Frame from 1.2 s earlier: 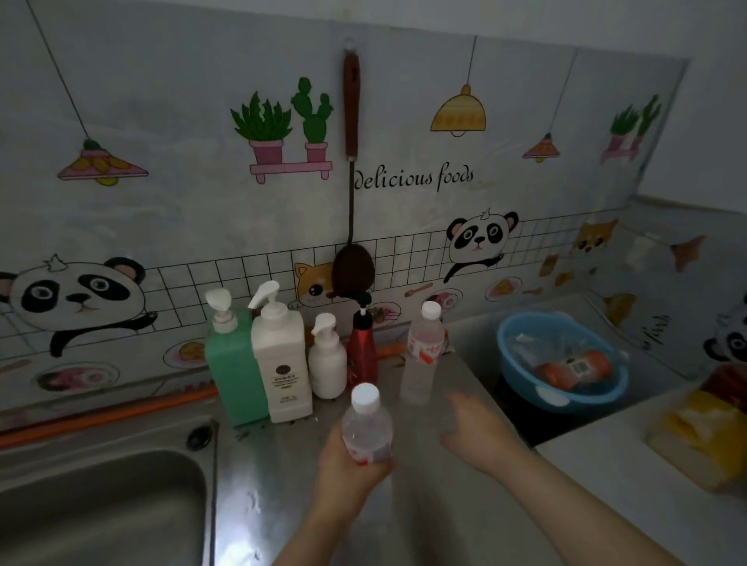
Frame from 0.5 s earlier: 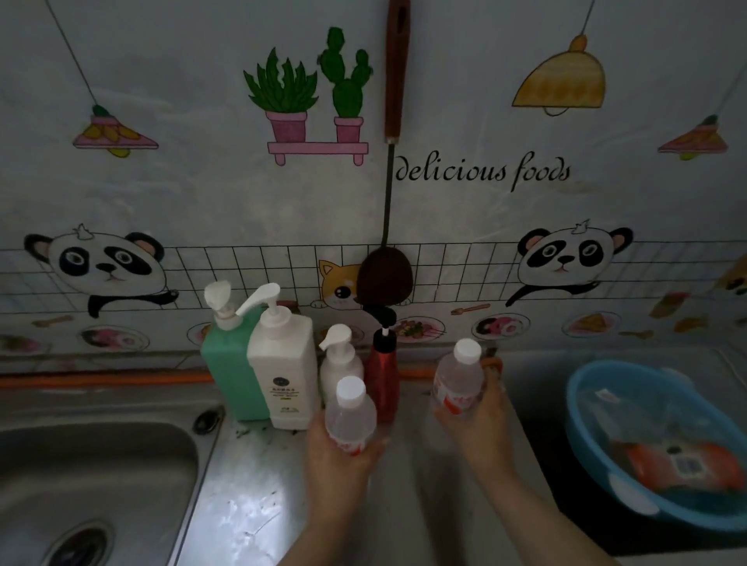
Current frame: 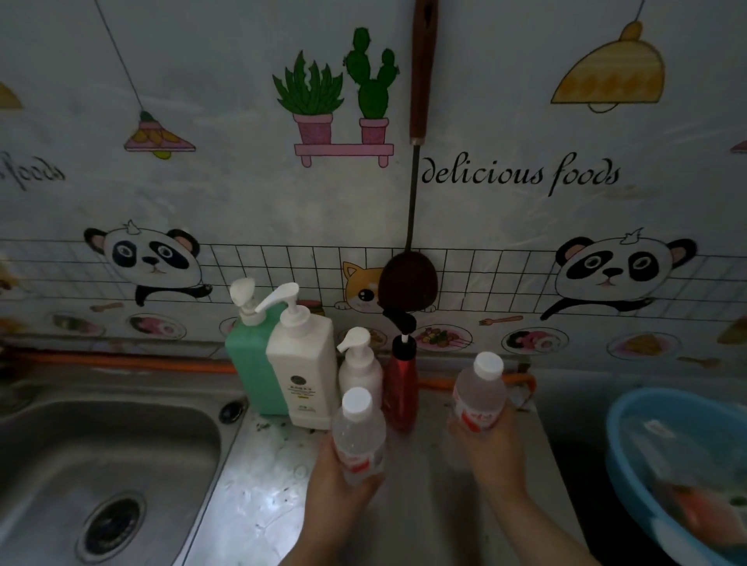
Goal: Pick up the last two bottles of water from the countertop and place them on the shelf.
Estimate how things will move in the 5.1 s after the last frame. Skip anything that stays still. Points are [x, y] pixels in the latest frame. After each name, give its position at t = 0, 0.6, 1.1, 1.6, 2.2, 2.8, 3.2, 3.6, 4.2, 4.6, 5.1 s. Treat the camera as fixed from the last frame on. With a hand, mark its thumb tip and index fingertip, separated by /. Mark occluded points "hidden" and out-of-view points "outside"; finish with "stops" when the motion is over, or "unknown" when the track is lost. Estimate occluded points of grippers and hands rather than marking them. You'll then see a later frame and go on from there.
clear water bottle with red label and white cap: [360, 442] [270, 440] outside hidden hidden outside outside outside outside outside outside
clear water bottle with red label and white cap: [476, 410] [368, 436] outside outside outside outside outside outside outside outside outside
left hand: [383, 476]/[350, 418] [312, 456]/[264, 422] outside unknown
right hand: [445, 424]/[482, 390] [334, 456]/[370, 409] outside outside outside outside outside outside outside outside outside

